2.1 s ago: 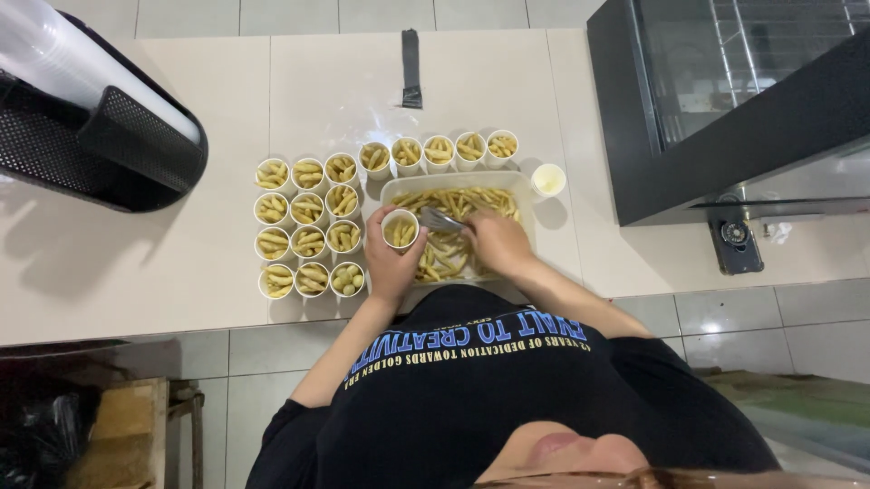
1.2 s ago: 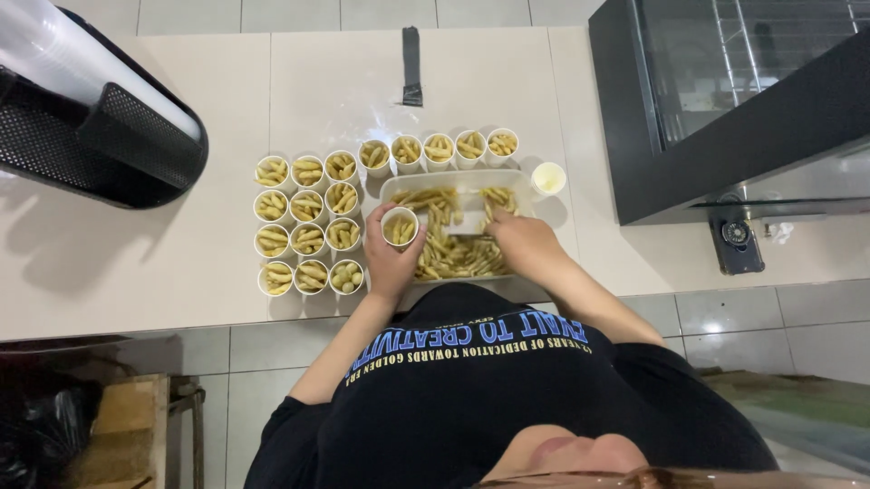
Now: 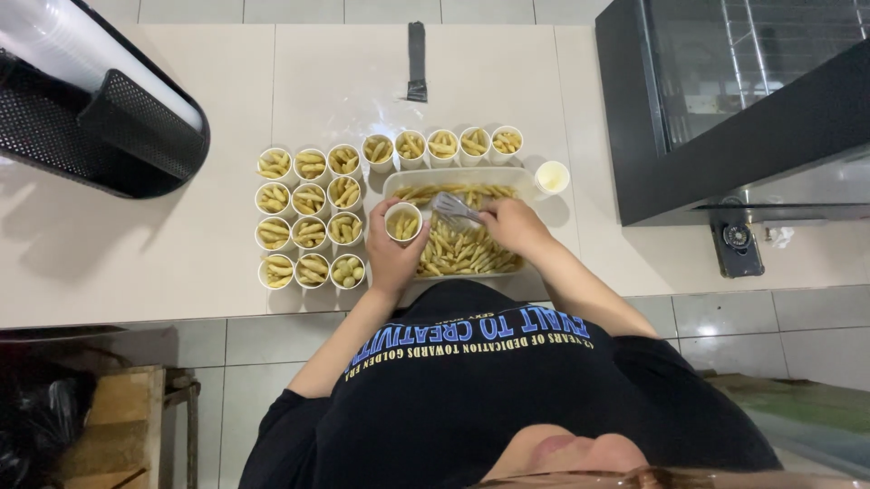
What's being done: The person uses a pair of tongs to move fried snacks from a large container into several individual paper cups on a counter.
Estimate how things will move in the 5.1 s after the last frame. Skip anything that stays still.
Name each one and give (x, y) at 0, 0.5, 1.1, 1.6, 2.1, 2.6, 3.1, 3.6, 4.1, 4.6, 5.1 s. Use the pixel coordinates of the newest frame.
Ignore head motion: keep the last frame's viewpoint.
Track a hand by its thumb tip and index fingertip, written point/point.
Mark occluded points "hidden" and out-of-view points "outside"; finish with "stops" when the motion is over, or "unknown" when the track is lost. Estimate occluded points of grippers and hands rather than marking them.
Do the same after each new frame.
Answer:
metal tongs: (459, 208) (470, 196) (448, 211) (456, 191) (454, 193) (458, 236) (502, 246) (448, 235) (462, 206) (475, 201) (499, 214)
right hand: (481, 217)/(482, 215) (495, 208)/(490, 202) (466, 216)/(469, 214) (485, 209)/(478, 198) (482, 211)/(474, 198) (478, 243)/(477, 241) (526, 244)/(532, 247) (463, 236)/(463, 242) (487, 215)/(489, 221) (490, 212)/(495, 213) (522, 223)/(522, 221)

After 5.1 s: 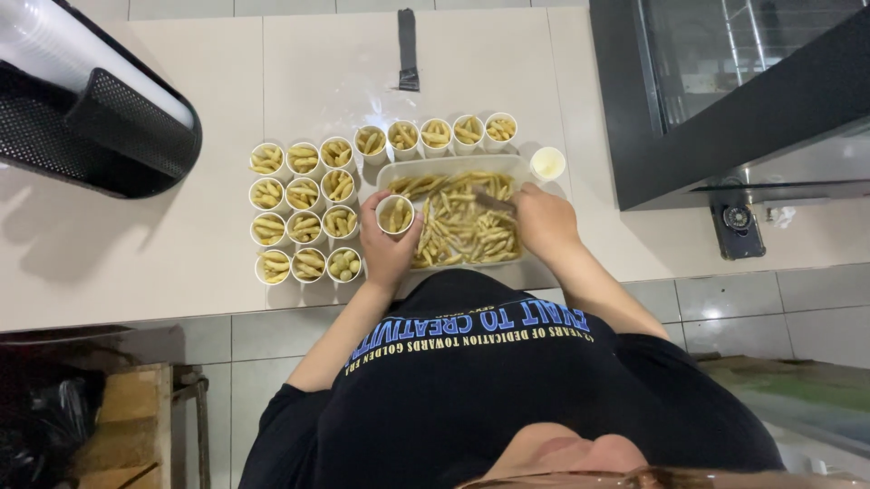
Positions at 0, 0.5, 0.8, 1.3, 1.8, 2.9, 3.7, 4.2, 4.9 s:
metal tongs: (496, 204) (480, 186) (452, 202) (442, 203) (437, 209) (438, 175) (487, 206) (510, 227) (445, 219)
right hand: (519, 212)/(519, 210) (498, 199)/(501, 194) (473, 211)/(474, 209) (461, 213)/(466, 210) (454, 218)/(462, 215) (467, 201)/(459, 184) (502, 218)/(513, 216) (528, 227)/(548, 236) (459, 223)/(469, 242)

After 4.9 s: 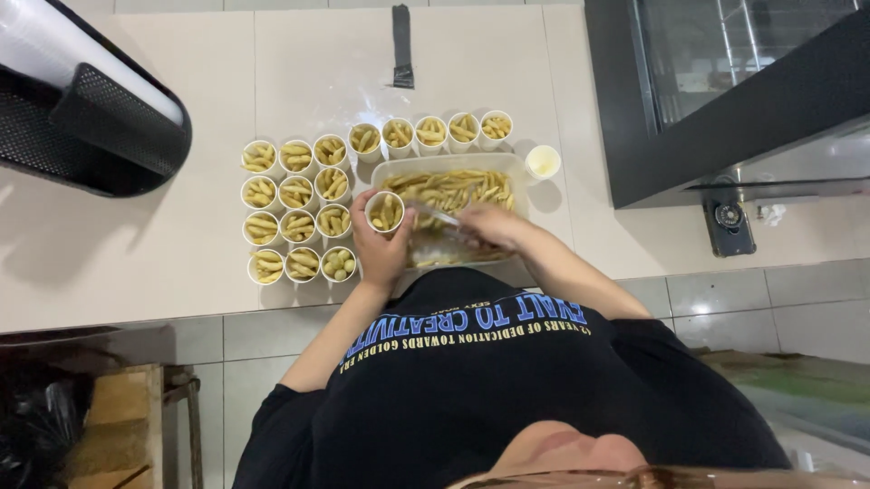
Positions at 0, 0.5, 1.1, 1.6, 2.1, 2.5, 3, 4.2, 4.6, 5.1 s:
metal tongs: (440, 216) (435, 201) (509, 172) (492, 196) (473, 210) (479, 182) (475, 191) (470, 211) (484, 223) (447, 221)
right hand: (455, 220)/(464, 239) (454, 214)/(456, 207) (523, 192)/(527, 189) (511, 211)/(514, 207) (502, 208)/(499, 209) (497, 195)/(497, 189) (506, 204)/(500, 195) (493, 211)/(503, 210) (502, 222)/(519, 219) (461, 221)/(465, 227)

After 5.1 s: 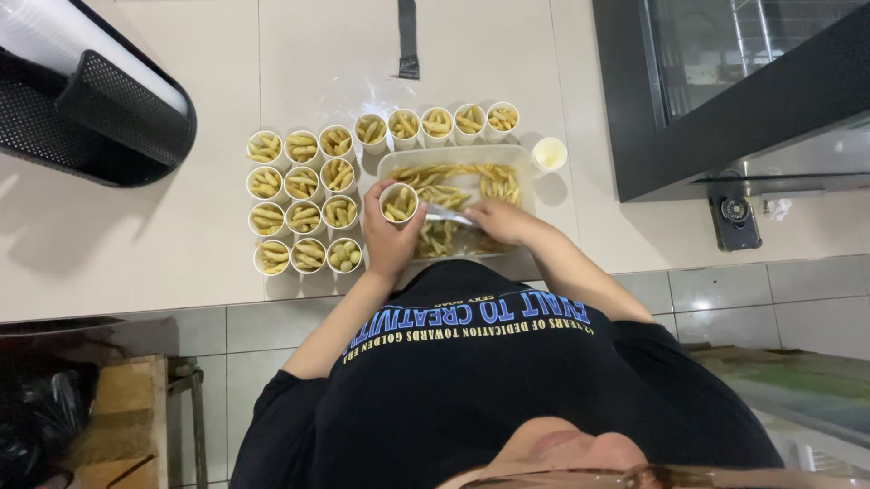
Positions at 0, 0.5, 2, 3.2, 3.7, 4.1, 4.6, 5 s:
metal tongs: (450, 215) (465, 186) (468, 177) (467, 173) (437, 196) (476, 179) (493, 203) (443, 242)
right hand: (464, 214)/(468, 221) (490, 197)/(496, 202) (491, 195)/(490, 181) (496, 185)/(496, 178) (468, 207)/(461, 191) (492, 192)/(495, 184) (512, 204)/(518, 206) (463, 235)/(465, 233)

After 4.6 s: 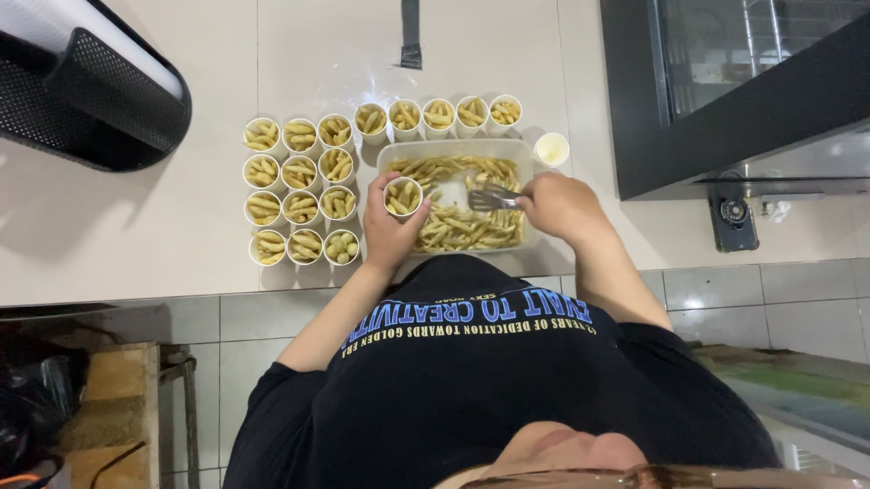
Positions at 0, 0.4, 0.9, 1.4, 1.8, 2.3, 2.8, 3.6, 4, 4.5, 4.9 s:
metal tongs: (496, 200) (444, 237) (463, 188) (443, 182) (510, 170) (489, 195) (473, 173) (478, 171) (487, 177) (454, 175) (459, 188)
right hand: (516, 200)/(521, 203) (464, 231)/(466, 229) (479, 189)/(478, 208) (459, 198)/(462, 192) (529, 190)/(525, 185) (511, 208)/(506, 199) (499, 189)/(488, 175) (501, 189)/(495, 179) (514, 193)/(507, 184) (475, 192)/(468, 176) (481, 198)/(475, 187)

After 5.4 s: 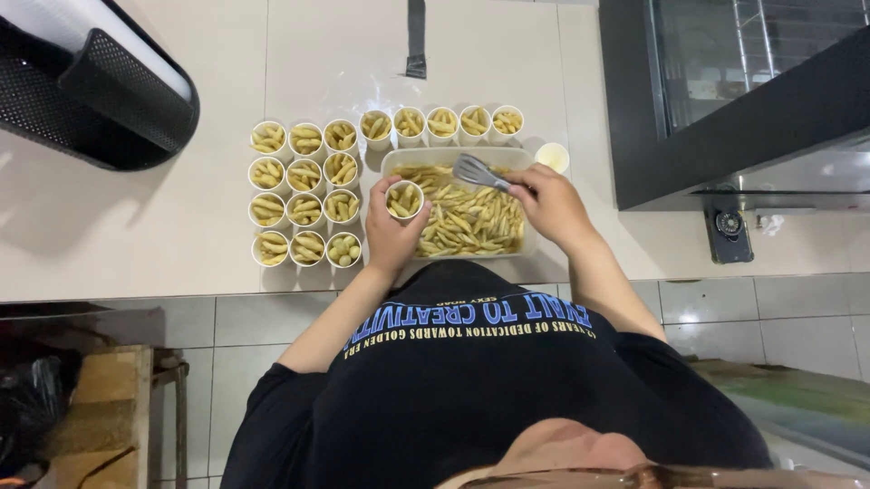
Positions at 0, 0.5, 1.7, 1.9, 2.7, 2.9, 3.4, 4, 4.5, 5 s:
metal tongs: (484, 174) (455, 193) (491, 238) (452, 243) (446, 204) (450, 200) (506, 168) (511, 166) (520, 177) (508, 211)
right hand: (510, 191)/(506, 179) (489, 207)/(479, 188) (514, 228)/(527, 233) (476, 234)/(486, 237) (463, 217)/(465, 213) (469, 214)/(467, 204) (527, 188)/(525, 179) (537, 187)/(533, 181) (544, 192)/(541, 192) (530, 214)/(540, 217)

